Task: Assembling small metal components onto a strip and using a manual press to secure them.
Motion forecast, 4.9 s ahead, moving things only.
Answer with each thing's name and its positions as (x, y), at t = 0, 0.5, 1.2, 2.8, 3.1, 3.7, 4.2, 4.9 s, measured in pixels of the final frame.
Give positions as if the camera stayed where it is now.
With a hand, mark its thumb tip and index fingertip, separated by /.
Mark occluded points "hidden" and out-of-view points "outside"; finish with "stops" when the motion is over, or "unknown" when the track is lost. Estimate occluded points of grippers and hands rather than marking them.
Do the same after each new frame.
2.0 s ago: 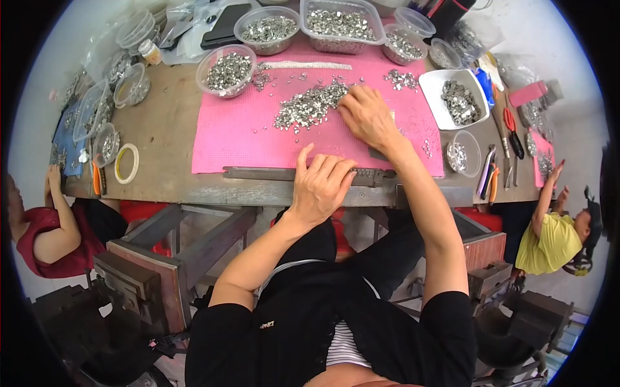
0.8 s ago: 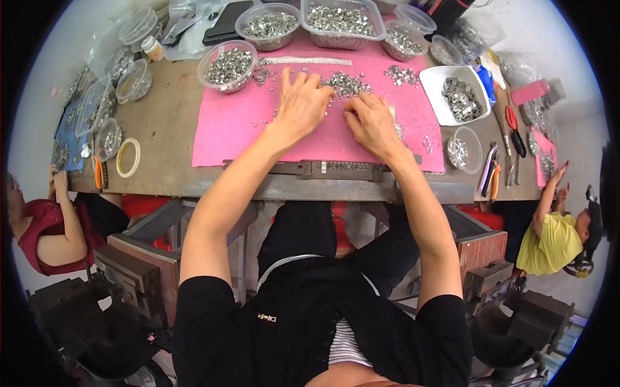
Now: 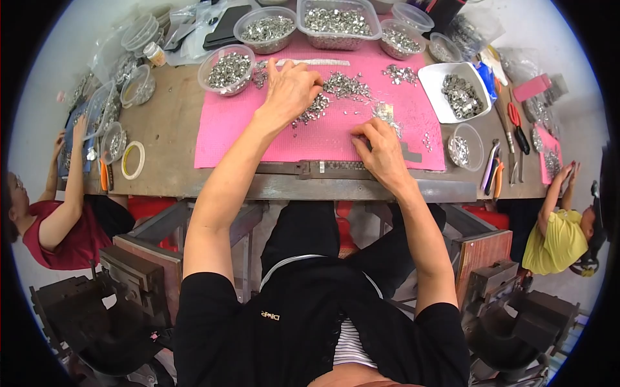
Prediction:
hinged dark metal jig: (320, 169) (320, 169) (320, 169) (320, 169) (336, 168) (313, 167) (307, 168) (321, 167)
left hand: (319, 87)/(319, 84) (318, 83)/(314, 81) (321, 88)/(318, 87) (346, 143)/(344, 139) (355, 163)/(354, 157) (358, 171)/(361, 153) (358, 171)/(362, 146) (350, 165)/(359, 140)
right hand: (357, 140)/(355, 132) (362, 136)/(361, 129) (359, 139)/(363, 134) (381, 156)/(381, 151) unknown

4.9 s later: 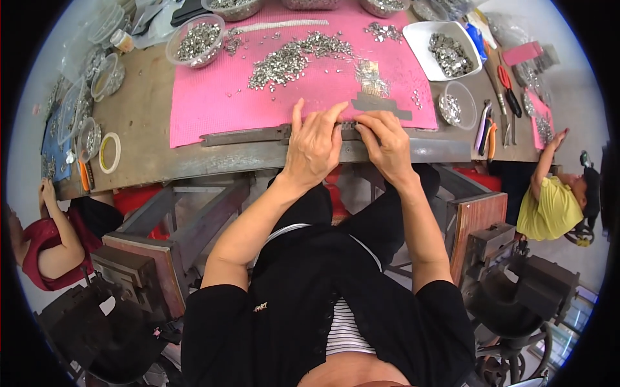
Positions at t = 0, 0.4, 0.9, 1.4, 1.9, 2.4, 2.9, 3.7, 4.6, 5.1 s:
hinged dark metal jig: (305, 133) (308, 134) (306, 135) (328, 131) (347, 132) (336, 134) stops
left hand: (336, 128)/(344, 101) (335, 128)/(344, 102) (240, 146)/(230, 123) (269, 148)/(276, 108) (333, 138)/(340, 111) (329, 140)/(335, 117) (331, 143)/(333, 120) (331, 140)/(331, 113) (332, 117)/(338, 97) (333, 43)/(329, 39)

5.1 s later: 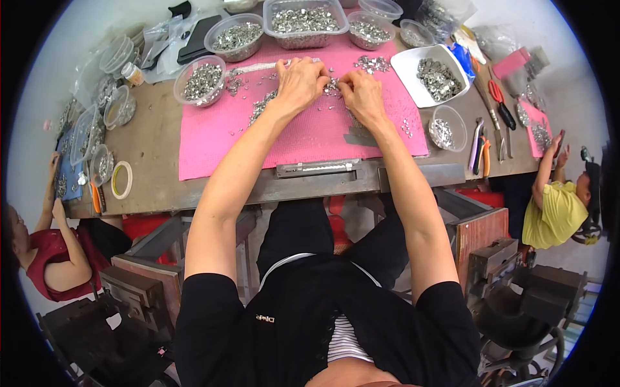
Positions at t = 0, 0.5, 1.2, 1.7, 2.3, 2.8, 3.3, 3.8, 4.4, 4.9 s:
left hand: (326, 79)/(322, 75) (319, 60)/(320, 59) (319, 130)/(324, 124) (325, 132)/(322, 127) (329, 137)/(327, 134) (338, 160)/(339, 157) (337, 160)/(338, 156) (337, 144)/(338, 139) (334, 139)/(333, 134) (326, 157)/(326, 152)
right hand: (339, 85)/(340, 82) (336, 96)/(339, 98) (347, 137)/(346, 129) (342, 137)/(341, 132) (344, 140)/(345, 135) (360, 137)/(362, 135) (366, 147)/(367, 145) (363, 149)/(364, 147) (342, 162)/(344, 159) (350, 163)/(349, 154)

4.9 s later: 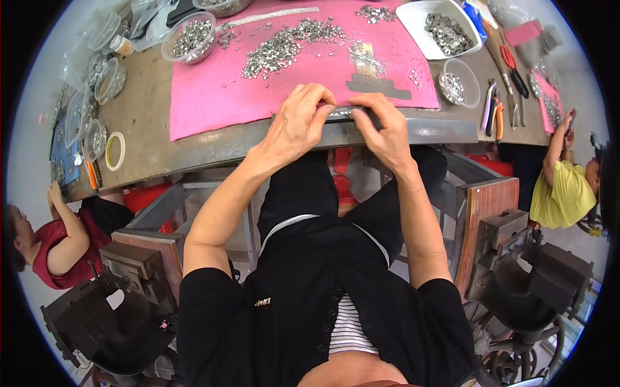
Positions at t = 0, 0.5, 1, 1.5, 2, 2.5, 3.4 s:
left hand: (327, 105)/(327, 100) (331, 113)/(332, 107) (346, 69)/(348, 59) (363, 93)/(358, 74) (350, 69)/(349, 63) (347, 73)/(345, 67) (332, 111)/(332, 107)
right hand: (354, 113)/(352, 103) (365, 105)/(363, 100) (364, 107)/(362, 102) (370, 107)/(367, 100) (380, 104)/(377, 97) (377, 104)/(375, 97) (363, 88)/(367, 86)

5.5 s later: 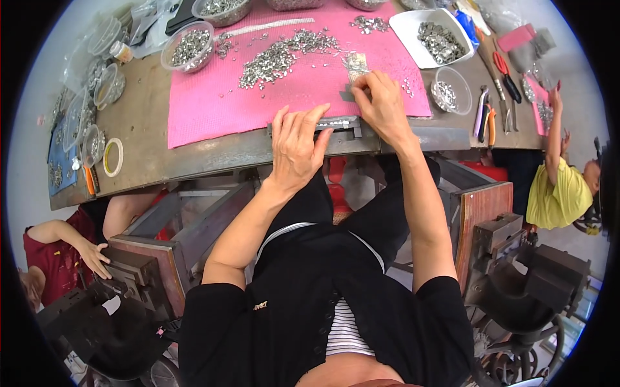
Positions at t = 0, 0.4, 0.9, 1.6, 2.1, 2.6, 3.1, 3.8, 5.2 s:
hinged dark metal jig: (322, 125) (318, 125) (316, 126) (323, 125) (300, 128) (300, 128) (300, 128) (300, 128) (309, 127)
right hand: (356, 91)/(358, 88) (345, 121)/(349, 116) (343, 121)/(346, 115) (355, 123)/(358, 117) (277, 71)/(273, 67) (276, 75)/(278, 72) (324, 102)/(327, 97) (317, 122)/(318, 117) (324, 116)/(320, 109)

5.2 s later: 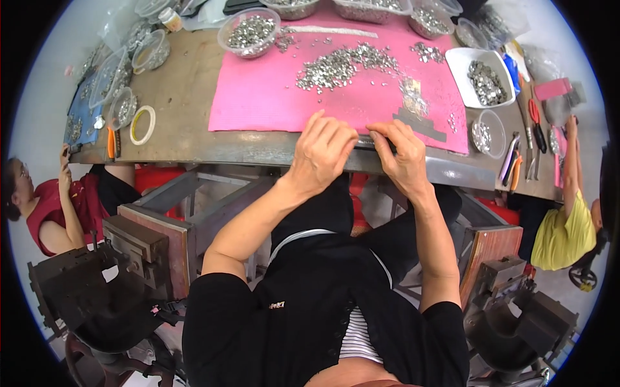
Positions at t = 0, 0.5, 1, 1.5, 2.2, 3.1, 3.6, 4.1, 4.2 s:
left hand: (352, 141)/(351, 135) (296, 94)/(293, 86) (292, 88)/(287, 82) (287, 86)/(284, 81) (354, 135)/(355, 131) (309, 88)/(306, 77) (295, 86)/(293, 81) stops
right hand: (373, 132)/(371, 125) (325, 79)/(318, 71) (320, 80)/(323, 76) (318, 83)/(318, 77) (370, 103)/(372, 98) (376, 132)/(378, 127) (370, 142)/(371, 137) (322, 82)/(321, 74) (312, 79)/(313, 72)

